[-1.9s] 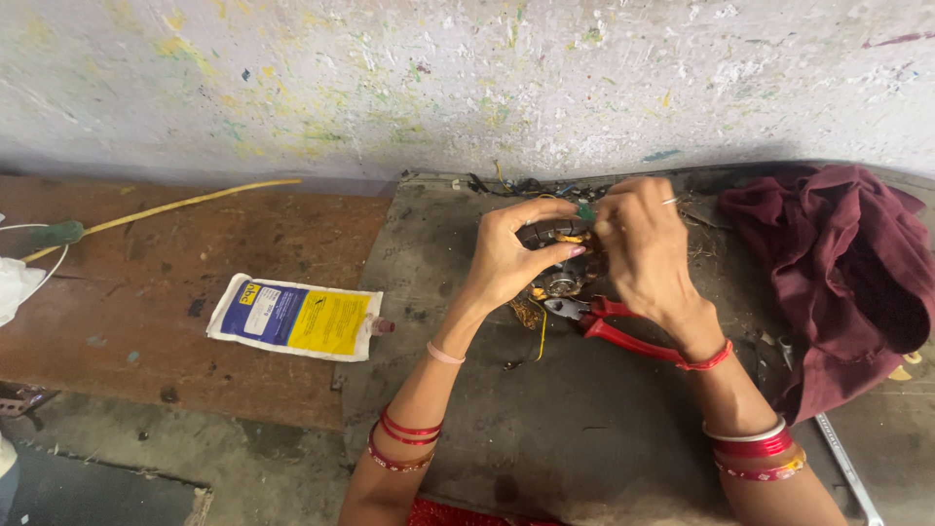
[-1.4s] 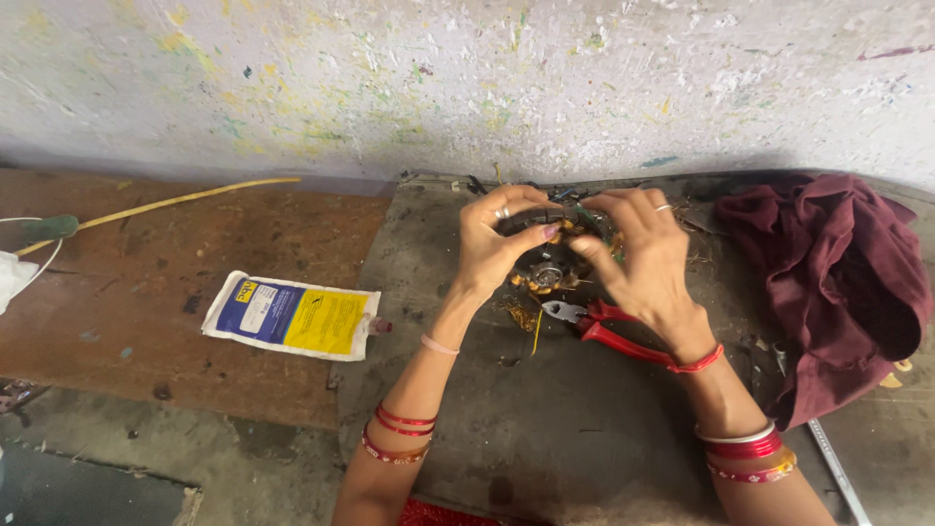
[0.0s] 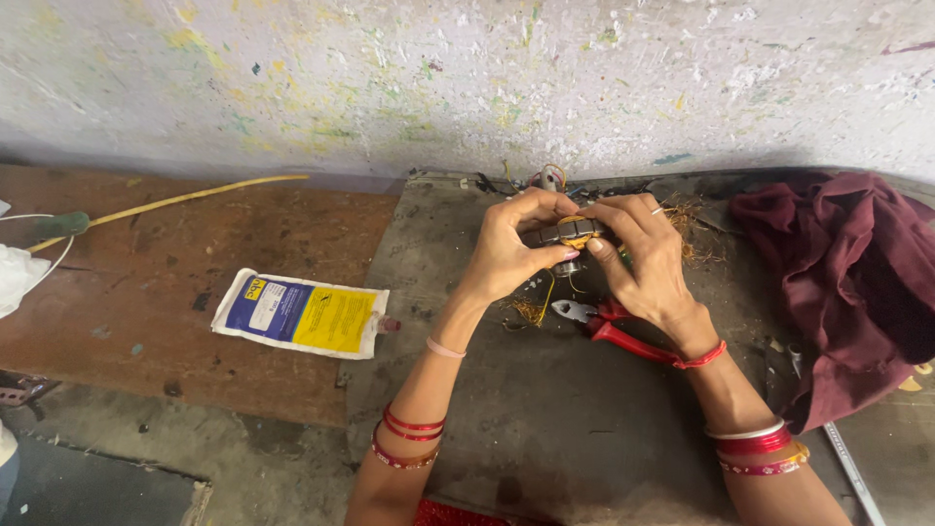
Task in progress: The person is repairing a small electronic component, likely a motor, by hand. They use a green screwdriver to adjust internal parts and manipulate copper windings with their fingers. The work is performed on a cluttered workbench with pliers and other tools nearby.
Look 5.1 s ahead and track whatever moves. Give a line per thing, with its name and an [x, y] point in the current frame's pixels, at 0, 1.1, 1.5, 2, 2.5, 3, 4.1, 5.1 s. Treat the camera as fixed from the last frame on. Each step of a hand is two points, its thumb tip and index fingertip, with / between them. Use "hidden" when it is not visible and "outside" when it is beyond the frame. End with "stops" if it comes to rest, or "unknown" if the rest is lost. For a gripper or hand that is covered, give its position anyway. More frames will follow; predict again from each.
left hand: [575, 252]/[575, 210] [568, 236]/[570, 195] [575, 236]/[570, 196] [561, 208]/[563, 188] [563, 208]/[564, 190] [582, 229]/[575, 200] [585, 248]/[584, 201] [564, 225]/[559, 193]
right hand: [588, 242]/[589, 210] [589, 235]/[601, 228] [611, 219]/[618, 218] [603, 222]/[606, 218] [628, 211]/[627, 206] [600, 229]/[602, 225] [603, 228]/[607, 223] [562, 256]/[597, 229]

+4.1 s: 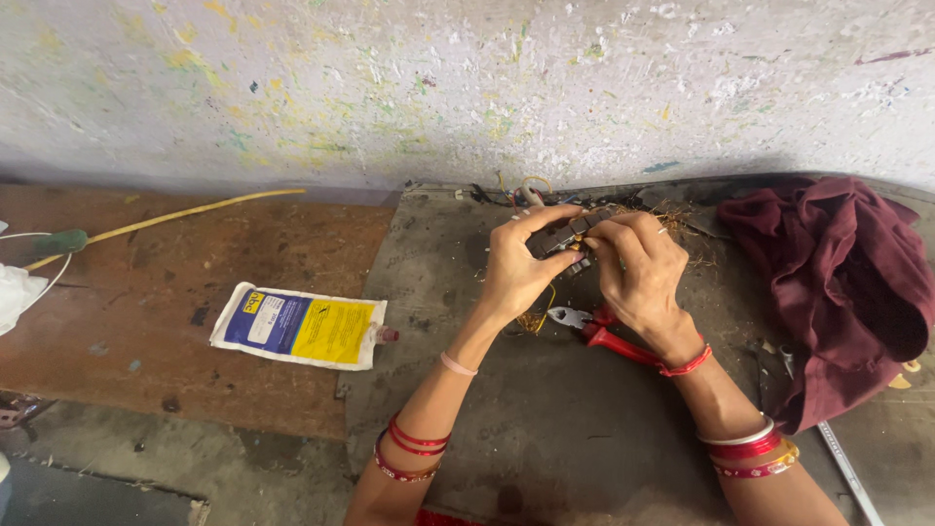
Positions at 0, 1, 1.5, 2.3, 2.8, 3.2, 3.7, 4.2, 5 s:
green-handled screwdriver: [611, 264] [611, 264] [611, 264] [611, 264] [611, 264] [611, 264] [611, 264] [614, 280] [673, 237]
tangle of scrap copper wire: [665, 231] [665, 231] [665, 231] [665, 231] [665, 231] [665, 231] [628, 244] [683, 246] [684, 257]
left hand: [578, 255]/[576, 209] [557, 234]/[552, 202] [567, 231]/[561, 202] [556, 219]/[549, 204] [552, 216]/[548, 200] [555, 220]/[549, 203] stops
right hand: [595, 236]/[599, 230] [556, 263]/[590, 236] [600, 222]/[606, 218] [604, 223]/[608, 220] [616, 215]/[617, 208] [677, 204]/[680, 189] [608, 266]/[610, 244] [615, 254]/[627, 247] [666, 218]/[682, 221]

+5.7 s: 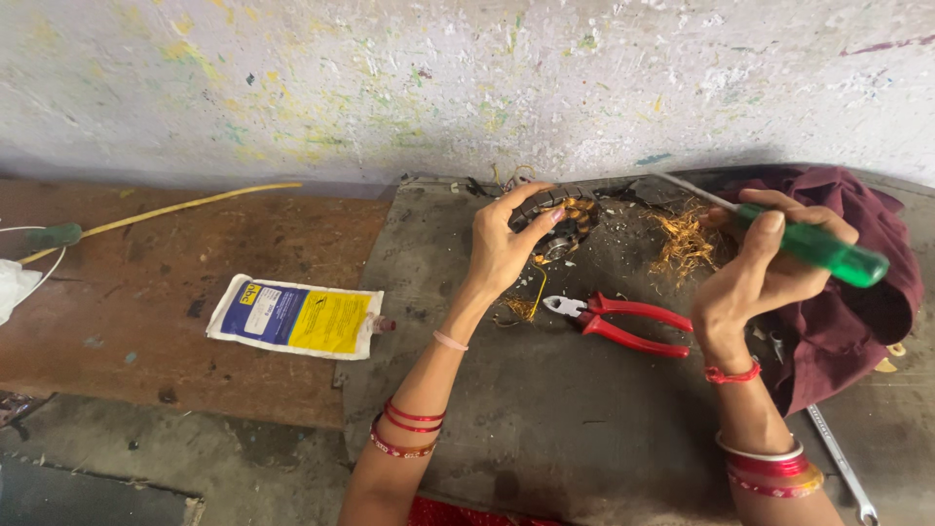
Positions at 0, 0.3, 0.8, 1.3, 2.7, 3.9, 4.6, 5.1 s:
green-handled screwdriver: [763, 221] [707, 253] [892, 208] [623, 260] [608, 277] [610, 274] [609, 271] [599, 276]
left hand: [558, 215]/[552, 189] [560, 215]/[554, 189] [562, 209]/[552, 187] [563, 213]/[553, 187] [561, 214]/[552, 193] [537, 197]/[532, 184] [533, 195]/[535, 188] [541, 200]/[541, 189]
right hand: [774, 212]/[795, 215] [725, 246]/[764, 236] outside/[909, 209] [632, 271]/[657, 256] [603, 271]/[629, 265] [590, 270]/[597, 269] [582, 265]/[592, 264] [581, 266]/[592, 266]

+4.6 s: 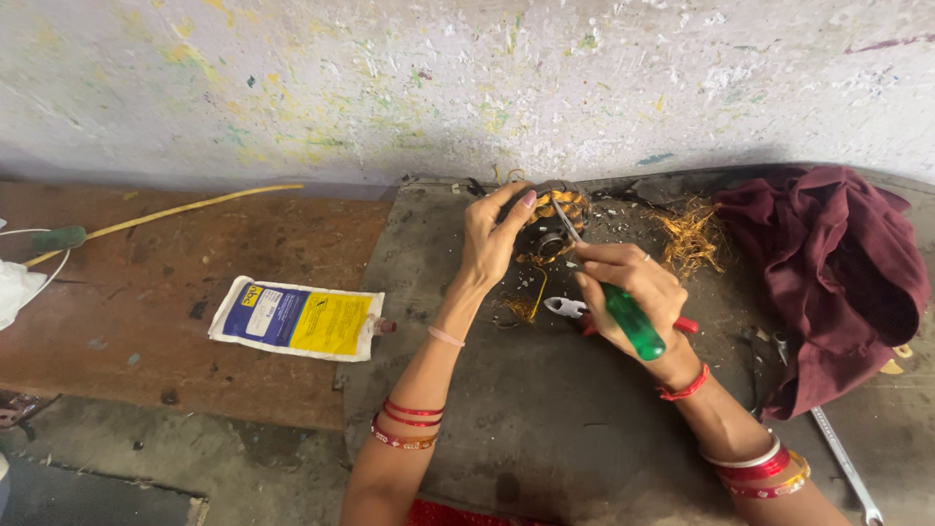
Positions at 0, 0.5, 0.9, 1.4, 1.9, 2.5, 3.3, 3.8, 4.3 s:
round motor stator with copper windings: [545, 218] [549, 222] [551, 221] [535, 217] [533, 217] [547, 218] [558, 218] [566, 226] [577, 234]
green-handled screwdriver: [600, 276] [591, 282] [614, 263] [632, 282] [629, 276] [594, 308] [536, 282] stops
left hand: [530, 197]/[533, 190] [539, 202]/[539, 191] [544, 201]/[546, 190] [528, 200]/[523, 177] [536, 212]/[522, 183] [554, 225]/[546, 189] [567, 233]/[562, 190] [574, 244]/[570, 202] [588, 254]/[583, 209]
right hand: [578, 268]/[588, 267] [577, 269]/[588, 269] [597, 253]/[602, 248] [617, 262]/[621, 265] [610, 264]/[618, 260] [557, 294]/[594, 295] [589, 241]/[603, 208] [604, 241]/[609, 231] [627, 227]/[631, 223]

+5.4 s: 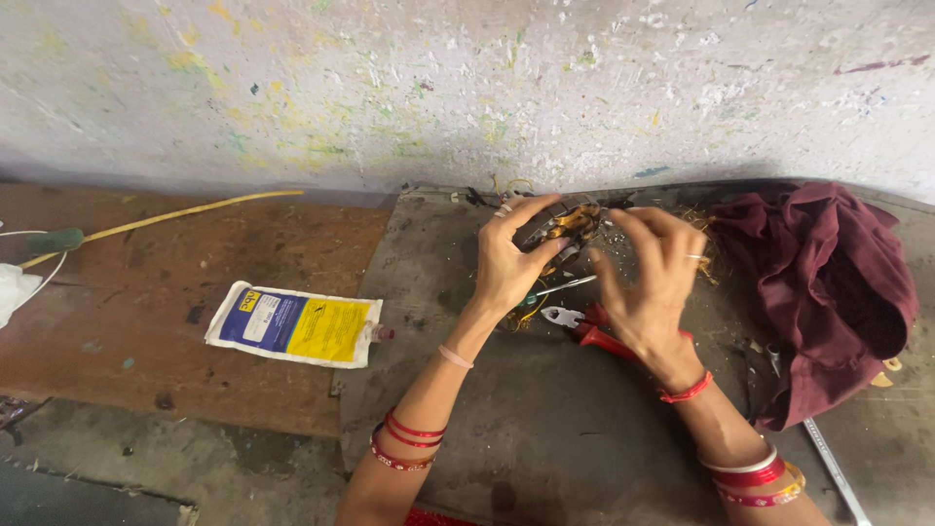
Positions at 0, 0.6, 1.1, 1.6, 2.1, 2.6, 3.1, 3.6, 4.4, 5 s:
green-handled screwdriver: [538, 295] [538, 295] [538, 295] [529, 298] [526, 317] [659, 263] [612, 279] [577, 287] [611, 286] [607, 285]
left hand: [564, 241]/[557, 197] [562, 238]/[555, 198] [560, 228]/[541, 211] [544, 216]/[538, 203] [548, 223]/[550, 200] [541, 237]/[537, 188] [545, 236]/[533, 201] [541, 243]/[529, 202] [546, 239]/[539, 203] [547, 240]/[541, 202]
right hand: [596, 248]/[615, 210] [583, 252]/[569, 220] [585, 264]/[581, 256] [531, 317]/[509, 291] [537, 315]/[519, 297] [661, 254]/[701, 250] [617, 276]/[650, 269] [580, 291]/[602, 282] [613, 281]/[634, 277] [608, 279]/[632, 277]

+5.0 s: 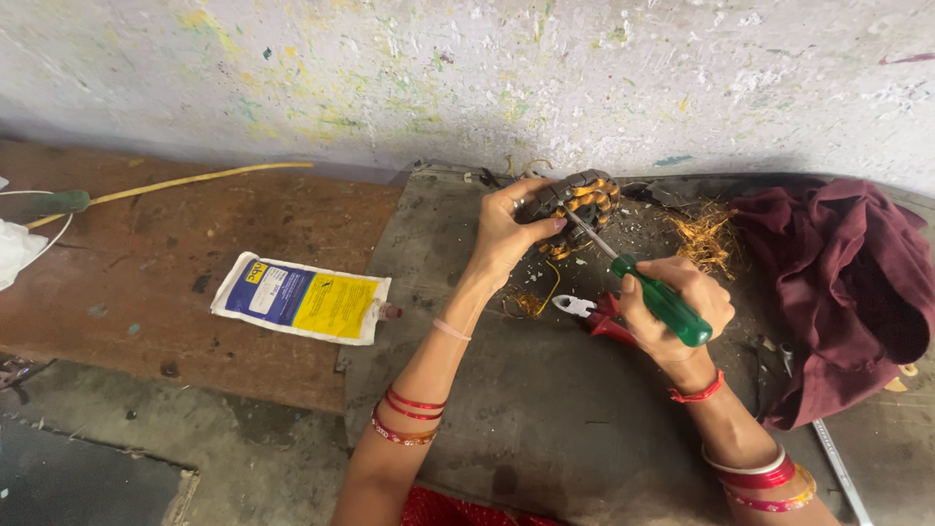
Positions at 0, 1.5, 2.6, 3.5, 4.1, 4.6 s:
green-handled screwdriver: [630, 272] [621, 274] [636, 276] [609, 278] [640, 283] [629, 271]
right hand: [625, 269]/[651, 268] [614, 274]/[636, 272] [635, 273]/[661, 274] [598, 276]/[618, 274] [636, 279]/[663, 279] [622, 268]/[646, 265]

